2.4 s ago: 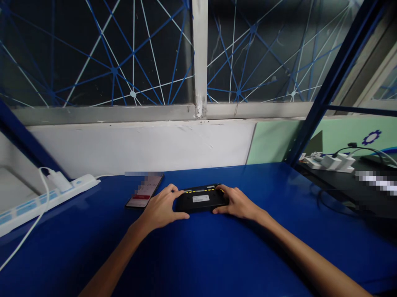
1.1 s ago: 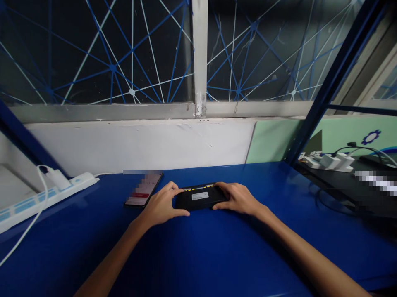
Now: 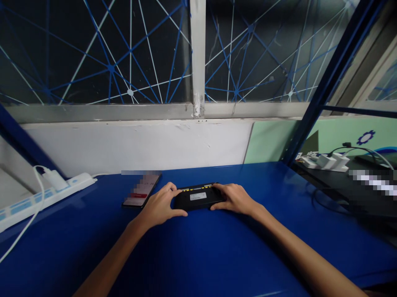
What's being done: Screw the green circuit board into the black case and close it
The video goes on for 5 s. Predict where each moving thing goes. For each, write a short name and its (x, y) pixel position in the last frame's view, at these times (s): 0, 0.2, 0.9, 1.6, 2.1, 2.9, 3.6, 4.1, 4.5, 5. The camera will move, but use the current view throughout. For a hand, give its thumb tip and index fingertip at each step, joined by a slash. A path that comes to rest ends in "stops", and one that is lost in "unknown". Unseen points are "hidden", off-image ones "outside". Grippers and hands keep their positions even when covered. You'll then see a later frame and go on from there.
black case with white label: (198, 197) (197, 197) (198, 198) (199, 200) (196, 205) stops
left hand: (188, 214)/(184, 195) (187, 214)/(183, 195) (189, 216)/(184, 197) (180, 219)/(181, 199) (174, 226)/(176, 203) stops
right hand: (210, 210)/(211, 187) (210, 210)/(211, 187) (211, 210)/(212, 188) (217, 214)/(214, 190) (217, 223)/(213, 197) (215, 221)/(212, 196) stops

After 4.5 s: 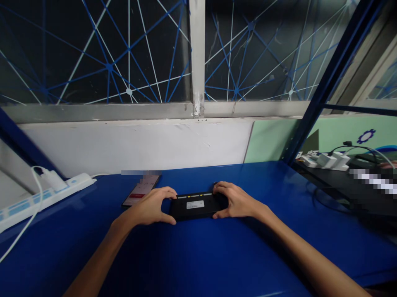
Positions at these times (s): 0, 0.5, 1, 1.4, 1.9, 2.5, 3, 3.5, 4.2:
left hand: (174, 225)/(177, 201) (175, 224)/(177, 201) (175, 225)/(178, 200) (176, 225)/(178, 199) (175, 224)/(178, 198) (174, 224)/(177, 200) (175, 224)/(177, 202) (175, 222)/(177, 201) (170, 223)/(181, 193)
right hand: (214, 220)/(213, 197) (215, 220)/(214, 197) (215, 220)/(214, 196) (214, 220)/(214, 197) (215, 221)/(215, 197) (215, 221)/(215, 197) (215, 222)/(215, 198) (214, 220)/(214, 196) (219, 188)/(220, 181)

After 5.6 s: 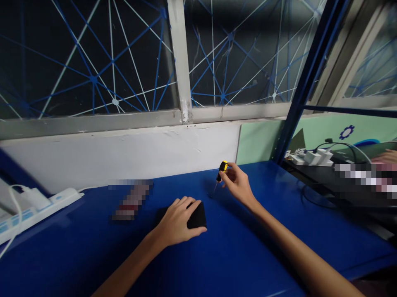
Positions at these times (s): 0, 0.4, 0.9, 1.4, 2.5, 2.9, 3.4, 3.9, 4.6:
black and yellow screwdriver: (220, 177) (220, 177) (213, 182) (210, 184) (211, 183) (212, 182) (212, 182) (214, 183) (223, 174)
left hand: (205, 228)/(203, 204) (204, 229)/(203, 204) (199, 213)/(200, 205) (199, 212)/(199, 217) (196, 208)/(200, 210) (194, 206)/(198, 208) (194, 206)/(197, 208) (195, 207)/(198, 210) (201, 218)/(195, 193)
right hand: (220, 172)/(222, 166) (220, 173)/(222, 167) (218, 174)/(219, 171) (214, 176)/(217, 174) (216, 176)/(218, 174) (217, 174)/(221, 173) (217, 175)/(221, 174) (216, 178)/(220, 168) (226, 168)/(233, 163)

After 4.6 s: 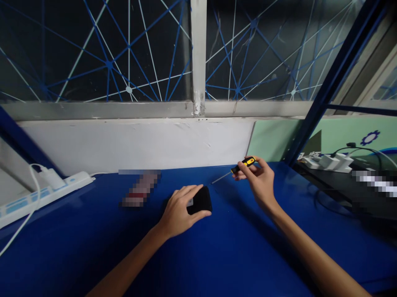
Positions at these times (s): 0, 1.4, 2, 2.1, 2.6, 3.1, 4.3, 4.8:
right hand: (240, 163)/(246, 159) (239, 163)/(240, 163) (238, 166)/(238, 163) (236, 168)/(238, 163) (238, 170)/(239, 164) (239, 167)/(240, 164) (236, 168)/(237, 163) (235, 170)/(237, 165)

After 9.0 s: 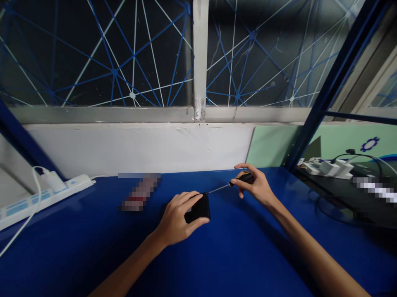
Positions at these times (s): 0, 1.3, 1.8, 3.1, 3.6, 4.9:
black and yellow screwdriver: (233, 183) (234, 185) (231, 186) (225, 191) (231, 187) (231, 189)
left hand: (207, 219)/(205, 196) (207, 225)/(206, 204) (203, 209)/(205, 196) (199, 203)/(202, 206) (206, 227)/(206, 202) (201, 209)/(200, 191)
right hand: (232, 181)/(235, 169) (233, 179)/(236, 176) (230, 179)/(234, 176) (224, 185)/(230, 183) (230, 180)/(236, 182) (232, 184)/(234, 177)

